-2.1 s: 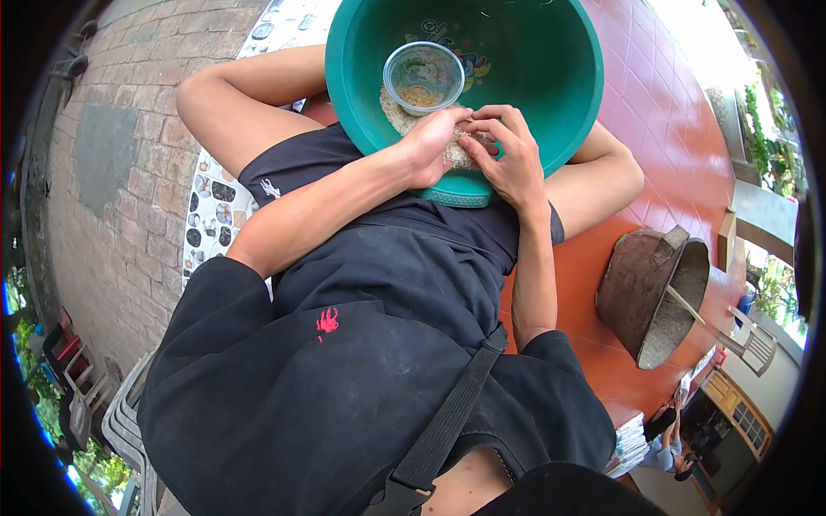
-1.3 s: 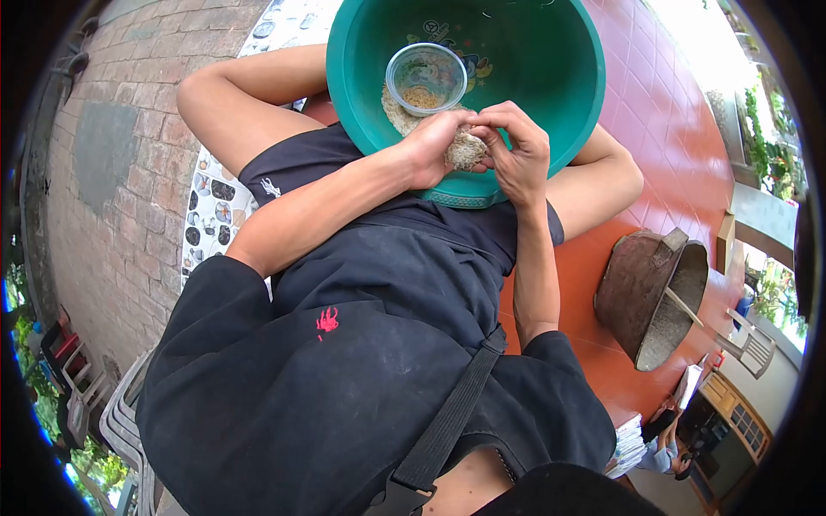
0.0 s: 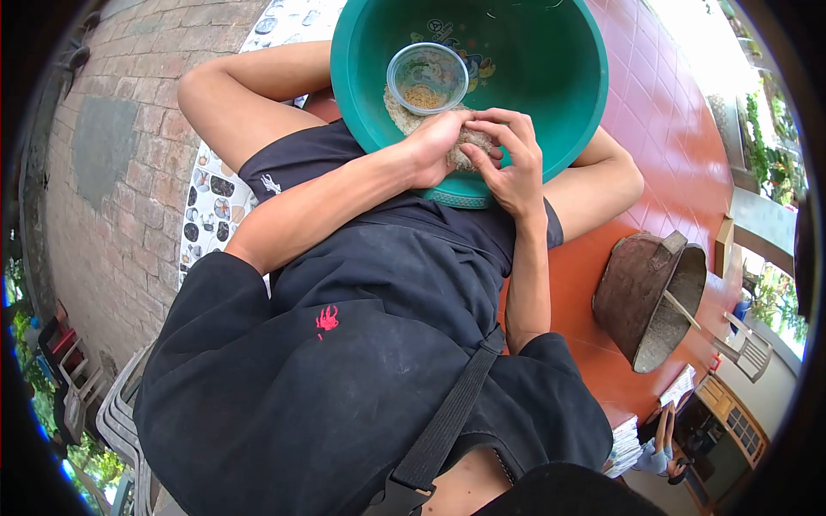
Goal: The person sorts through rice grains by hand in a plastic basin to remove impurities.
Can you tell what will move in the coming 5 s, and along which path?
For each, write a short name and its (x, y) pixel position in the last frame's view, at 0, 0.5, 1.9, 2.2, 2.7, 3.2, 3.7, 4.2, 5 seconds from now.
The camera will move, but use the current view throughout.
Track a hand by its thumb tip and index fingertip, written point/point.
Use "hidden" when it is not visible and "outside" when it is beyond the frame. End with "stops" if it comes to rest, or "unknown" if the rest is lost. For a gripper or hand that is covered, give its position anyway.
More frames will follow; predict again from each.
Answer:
right hand: (466, 146)/(472, 125) (456, 146)/(471, 129) (458, 99)/(458, 79) (483, 120)/(484, 108) (457, 150)/(464, 136) (475, 139)/(474, 123) (500, 126)/(491, 118) (503, 125)/(495, 117) (505, 125)/(497, 119)

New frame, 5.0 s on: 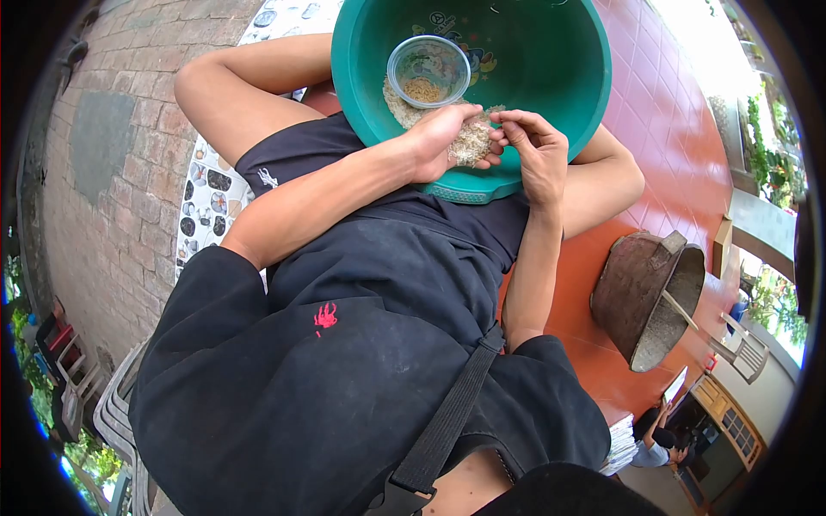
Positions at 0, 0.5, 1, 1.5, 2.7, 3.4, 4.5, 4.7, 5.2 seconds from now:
left hand: (477, 105)/(495, 126) (473, 101)/(496, 112) (475, 98)/(498, 111) (473, 107)/(495, 126) (476, 119)/(491, 132) (481, 122)/(493, 130) (475, 124)/(495, 144) (487, 116)/(500, 137) (478, 121)/(495, 143)
right hand: (507, 121)/(499, 115) (466, 83)/(458, 69) (480, 94)/(480, 79) (479, 148)/(491, 126) (495, 151)/(499, 148) (500, 142)/(503, 138) unknown

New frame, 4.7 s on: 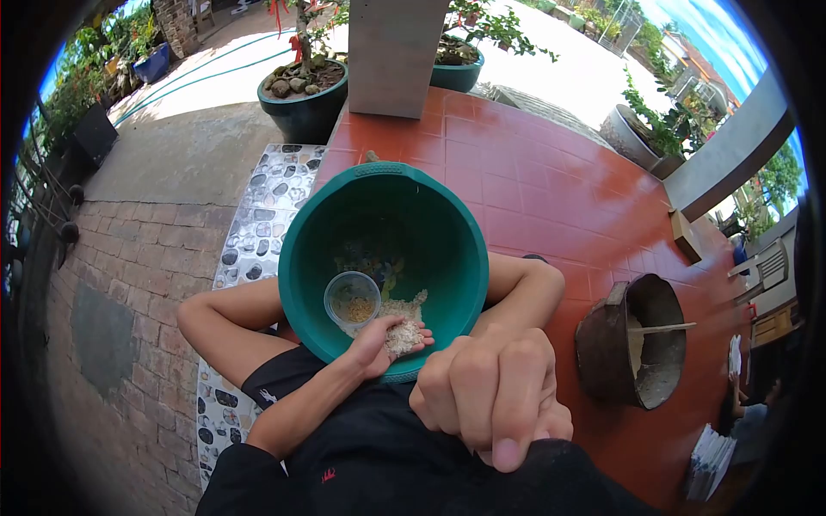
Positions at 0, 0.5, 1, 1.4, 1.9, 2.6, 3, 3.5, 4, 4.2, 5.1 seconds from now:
right hand: (517, 460)/(504, 453) (468, 488)/(445, 475) (412, 317)/(413, 305) (420, 337)/(417, 327) (418, 332)/(412, 326) (434, 307)/(434, 309) (451, 300)/(447, 298) (411, 305)/(410, 299) (397, 303)/(389, 298) (417, 317)/(411, 310) (413, 317)/(414, 313)

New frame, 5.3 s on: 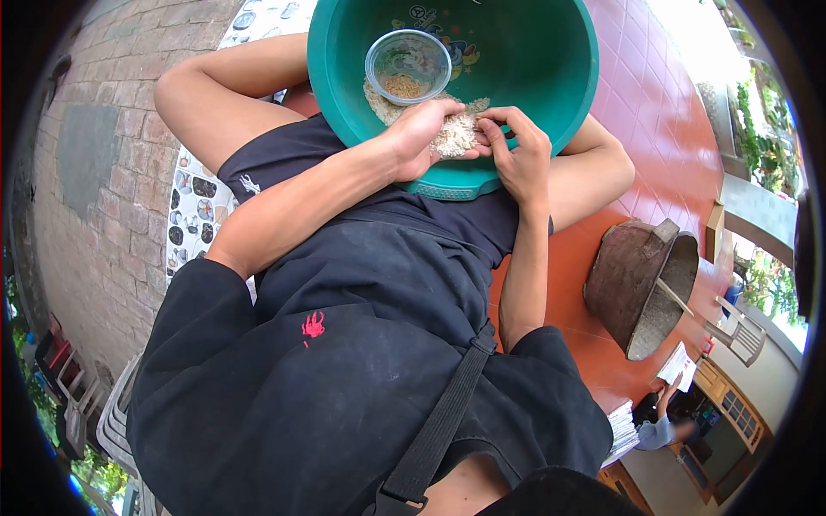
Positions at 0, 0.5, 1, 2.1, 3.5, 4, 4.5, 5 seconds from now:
handful of white rice grains: (454, 134) (454, 136) (454, 136) (455, 139) (453, 144) (454, 144) (466, 131) (471, 116)
left hand: (456, 103)/(476, 117) (459, 106)/(478, 119) (458, 104)/(479, 110) (447, 86)/(470, 105) (461, 113)/(482, 124) (468, 110)/(486, 119) (464, 104)/(485, 118) (473, 83)/(497, 98)
right hand: (486, 120)/(488, 116) (487, 86)/(476, 85) (445, 59)/(443, 46) (440, 147)/(445, 123) (456, 130)/(455, 122) (453, 122)/(453, 111) (519, 76)/(519, 70) (511, 66)/(516, 53)

